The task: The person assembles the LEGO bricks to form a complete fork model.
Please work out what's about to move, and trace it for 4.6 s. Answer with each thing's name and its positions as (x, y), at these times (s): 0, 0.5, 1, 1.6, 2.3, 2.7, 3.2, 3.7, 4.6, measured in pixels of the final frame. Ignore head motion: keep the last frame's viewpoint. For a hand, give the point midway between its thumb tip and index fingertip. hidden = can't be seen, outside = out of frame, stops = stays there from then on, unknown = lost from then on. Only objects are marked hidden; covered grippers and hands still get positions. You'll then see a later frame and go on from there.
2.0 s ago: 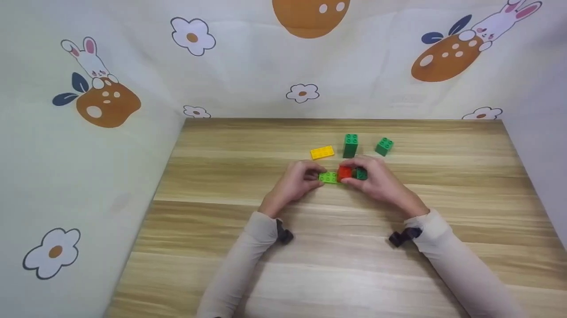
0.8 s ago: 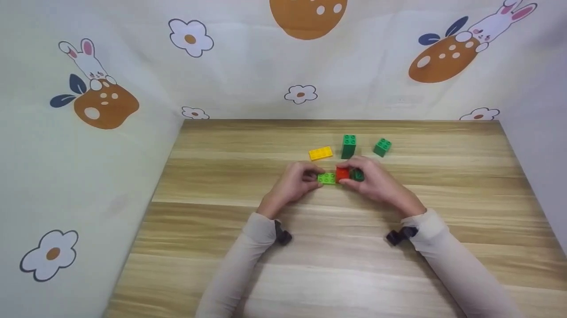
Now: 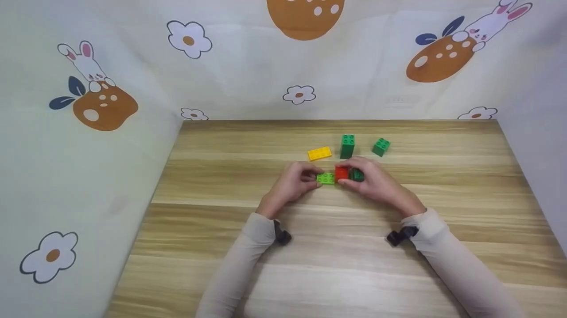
green square brick: (380, 147) (380, 147) (380, 147) (380, 147) (380, 146) (380, 146) (381, 146) (377, 144) (365, 140)
right hand: (334, 176) (336, 173) (349, 158) (365, 148) (374, 147) (378, 147) (379, 148) (375, 146) (363, 142)

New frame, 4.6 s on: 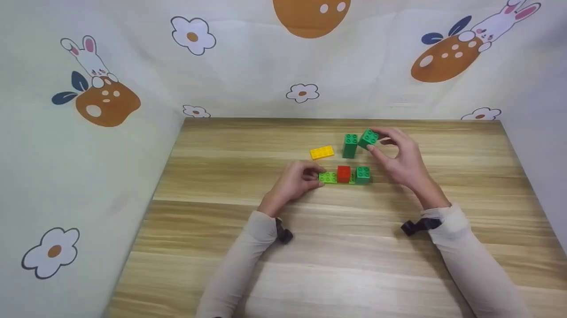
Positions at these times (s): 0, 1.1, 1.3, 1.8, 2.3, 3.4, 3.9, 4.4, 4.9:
green square brick: (369, 140) (338, 158) (333, 164) (330, 169) (328, 171) stops
right hand: (366, 142) (335, 162) (330, 166) (326, 171) (325, 173) (322, 174) stops

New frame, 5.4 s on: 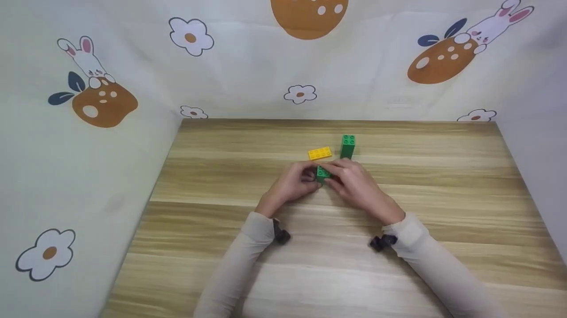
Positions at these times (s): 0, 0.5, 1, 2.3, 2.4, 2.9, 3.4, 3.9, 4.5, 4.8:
left hand: (318, 180) (318, 180) (319, 181) (319, 181) (318, 181) (317, 182) (317, 181) (315, 179) (307, 160) (310, 157)
right hand: (318, 173) (317, 175) (318, 175) (318, 175) (319, 173) (340, 176) (351, 182) stops

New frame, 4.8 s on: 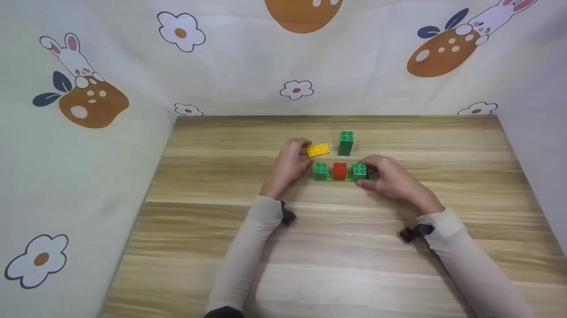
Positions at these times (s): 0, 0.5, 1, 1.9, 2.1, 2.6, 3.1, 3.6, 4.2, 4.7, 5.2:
flat yellow plate: (317, 150) (319, 151) (319, 159) (334, 179) stops
left hand: (308, 154) (309, 157) (309, 164) (320, 179) (319, 179) (309, 173) stops

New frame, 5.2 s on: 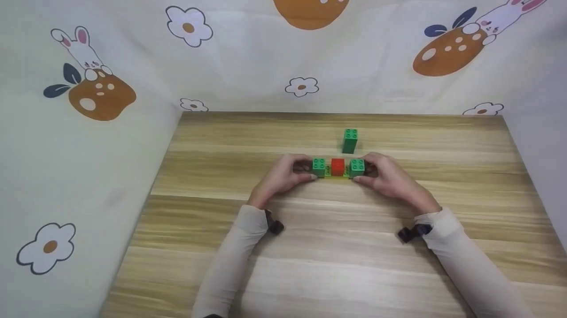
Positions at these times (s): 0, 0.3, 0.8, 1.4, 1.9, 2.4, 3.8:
red square brick: (338, 167) (337, 166) (337, 167) (338, 164) (345, 159) (345, 161) (349, 149)
green square brick: (319, 167) (318, 166) (319, 166) (320, 164) (325, 158) (324, 162) (327, 149)
green square brick: (356, 167) (356, 167) (356, 167) (359, 164) (366, 159) (367, 160) (371, 151)
long lime green plate: (338, 176) (337, 175) (337, 176) (338, 173) (344, 170) (345, 172) (348, 160)
flat yellow plate: (336, 178) (336, 178) (336, 178) (338, 176) (343, 171) (343, 173) (347, 162)
tall green brick: (350, 140) (350, 140) (350, 140) (350, 140) (350, 140) (350, 140) (334, 168)
left hand: (313, 174) (313, 174) (313, 174) (312, 169) (323, 147) (343, 140) (325, 164)
right hand: (351, 177) (351, 177) (351, 177) (353, 174) (361, 170) (361, 171) (364, 161)

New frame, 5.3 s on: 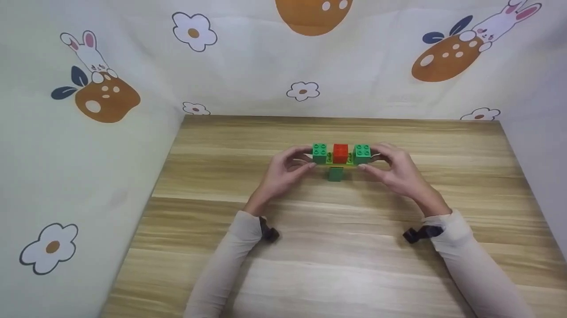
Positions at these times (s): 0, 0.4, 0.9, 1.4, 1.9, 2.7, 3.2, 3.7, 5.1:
left hand: (310, 160) (309, 161) (309, 162) (309, 162) (309, 162) (309, 163) (310, 162) (313, 150) (320, 151)
right hand: (358, 164) (357, 165) (357, 165) (357, 166) (356, 166) (355, 165) (357, 162) (361, 150) (361, 156)

